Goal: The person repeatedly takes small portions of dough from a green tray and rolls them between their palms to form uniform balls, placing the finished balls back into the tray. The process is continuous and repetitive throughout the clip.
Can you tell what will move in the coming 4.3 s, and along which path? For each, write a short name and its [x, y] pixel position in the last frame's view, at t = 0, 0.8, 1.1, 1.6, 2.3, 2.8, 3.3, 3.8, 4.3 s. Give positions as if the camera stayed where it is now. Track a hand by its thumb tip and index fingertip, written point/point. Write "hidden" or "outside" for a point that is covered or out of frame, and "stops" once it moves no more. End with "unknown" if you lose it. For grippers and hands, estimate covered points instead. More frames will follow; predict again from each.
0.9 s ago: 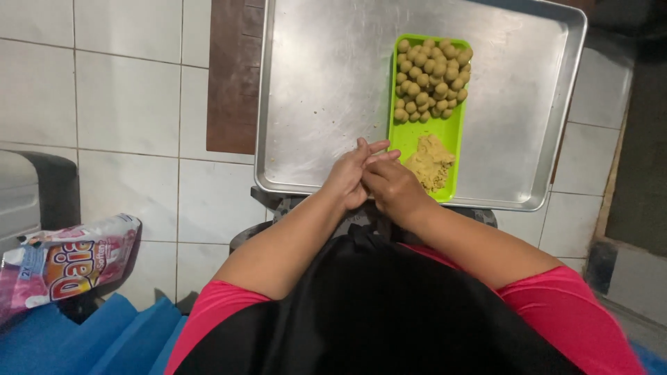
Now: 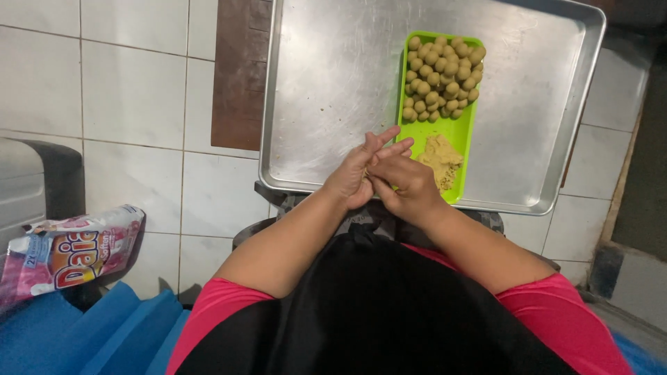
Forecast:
left hand: [368, 132]/[397, 130] [330, 122]/[393, 123] [317, 122]/[379, 122] [354, 121]/[389, 117] [348, 125]/[390, 124] [338, 221]/[353, 139] [355, 126]/[409, 138] [339, 206]/[369, 114] [353, 124]/[398, 122]
right hand: [368, 175]/[362, 169] [412, 157]/[419, 140] [332, 212]/[334, 141] [347, 142]/[378, 84] [358, 139]/[387, 93] [356, 159]/[387, 111] [356, 176]/[394, 104] [348, 197]/[385, 115] [342, 217]/[370, 137]

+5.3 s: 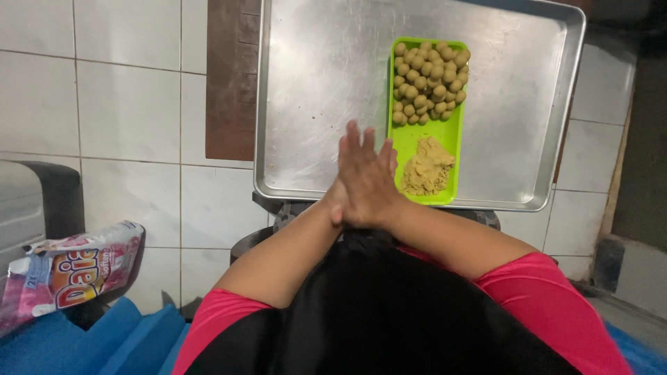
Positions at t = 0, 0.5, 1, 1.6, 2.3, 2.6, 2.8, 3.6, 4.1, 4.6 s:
left hand: [331, 218]/[339, 138] [342, 131]/[386, 125] [350, 134]/[401, 138] [337, 131]/[396, 127] [334, 138]/[392, 142] [332, 214]/[345, 142] [330, 138]/[400, 152] [331, 138]/[369, 150] [348, 134]/[373, 144] [359, 138]/[377, 147]
right hand: [352, 171]/[381, 102] [338, 213]/[360, 138] [343, 169]/[378, 108] [343, 213]/[370, 134] [330, 240]/[344, 158] [340, 211]/[366, 131] [347, 207]/[371, 132] [373, 189]/[364, 178] [428, 135]/[433, 118] [419, 178]/[412, 164]

